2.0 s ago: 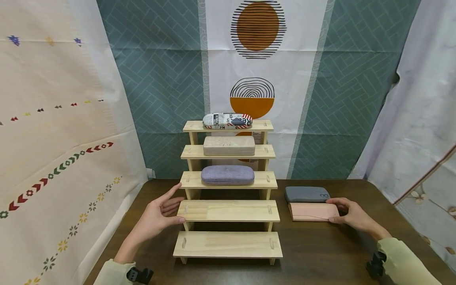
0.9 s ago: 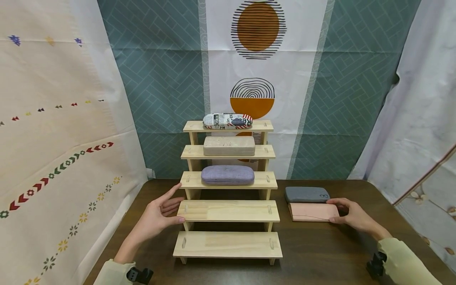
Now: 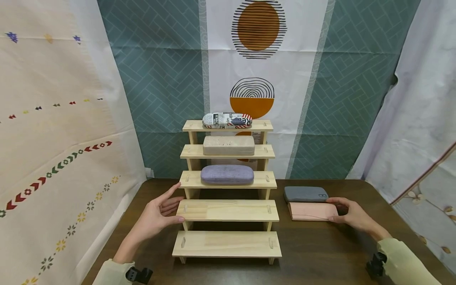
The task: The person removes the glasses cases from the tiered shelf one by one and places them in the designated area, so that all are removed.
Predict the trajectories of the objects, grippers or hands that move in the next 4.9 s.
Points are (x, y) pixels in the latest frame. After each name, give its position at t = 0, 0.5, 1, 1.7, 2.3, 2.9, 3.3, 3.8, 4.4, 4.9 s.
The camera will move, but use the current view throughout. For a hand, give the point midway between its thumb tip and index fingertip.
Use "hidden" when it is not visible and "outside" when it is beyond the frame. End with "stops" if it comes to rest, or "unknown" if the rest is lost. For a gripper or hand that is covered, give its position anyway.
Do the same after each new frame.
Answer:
right hand: (326, 209) (304, 192) (264, 178) (237, 173) stops

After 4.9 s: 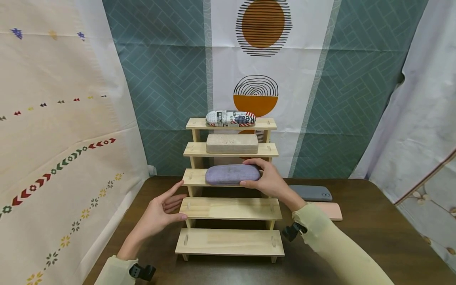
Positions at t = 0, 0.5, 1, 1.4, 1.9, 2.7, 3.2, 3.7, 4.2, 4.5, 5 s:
purple glasses case: (232, 174) (235, 178) (239, 181) (244, 185) (256, 191) (274, 200) (286, 205) (300, 208) (322, 215) (332, 221) (332, 230)
right hand: (239, 173) (242, 177) (246, 180) (252, 183) (263, 191) (282, 200) (296, 205) (310, 209) (333, 216) (342, 222) (341, 227)

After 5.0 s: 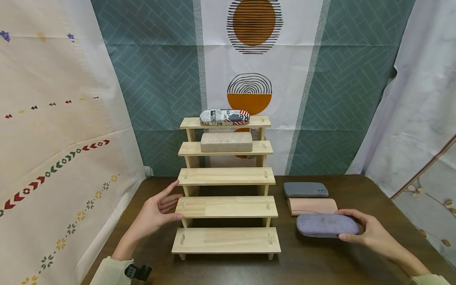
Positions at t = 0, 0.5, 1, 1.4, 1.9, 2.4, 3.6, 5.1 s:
purple glasses case: (328, 226) (323, 226) (321, 226) (321, 226) (321, 225) (320, 225) (311, 227) (311, 227)
right hand: (337, 223) (331, 223) (328, 224) (328, 225) (329, 225) (328, 225) (328, 224) (271, 169)

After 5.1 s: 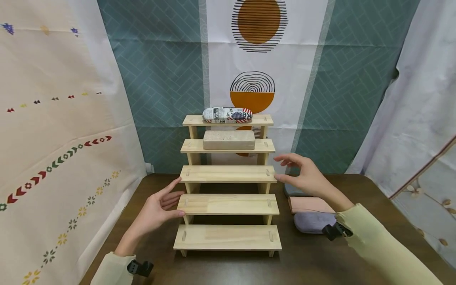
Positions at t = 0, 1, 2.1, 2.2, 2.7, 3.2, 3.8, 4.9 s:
beige rectangular glasses case: (229, 140) (229, 140) (231, 142) (231, 142) (231, 143) (234, 143) (239, 148) (253, 165)
right hand: (273, 168) (244, 138) (241, 141) (241, 141) (240, 142) (243, 142) (248, 146) (265, 164)

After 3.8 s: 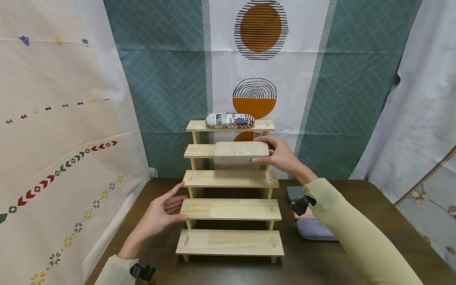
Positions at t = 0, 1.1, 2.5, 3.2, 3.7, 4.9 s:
beige rectangular glasses case: (242, 152) (256, 169) (306, 206) (332, 236) (335, 247) (338, 249)
right hand: (251, 151) (266, 168) (318, 207) (345, 235) (348, 244) (349, 246)

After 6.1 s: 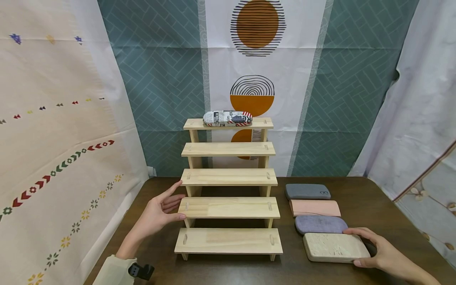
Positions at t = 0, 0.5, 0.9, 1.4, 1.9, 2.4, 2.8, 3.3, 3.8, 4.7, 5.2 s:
beige rectangular glasses case: (336, 247) (326, 246) stops
right hand: (347, 245) (347, 245) (347, 243) (331, 225) (305, 195) (279, 166) (265, 146) (253, 128) (247, 120) (239, 116) (235, 118)

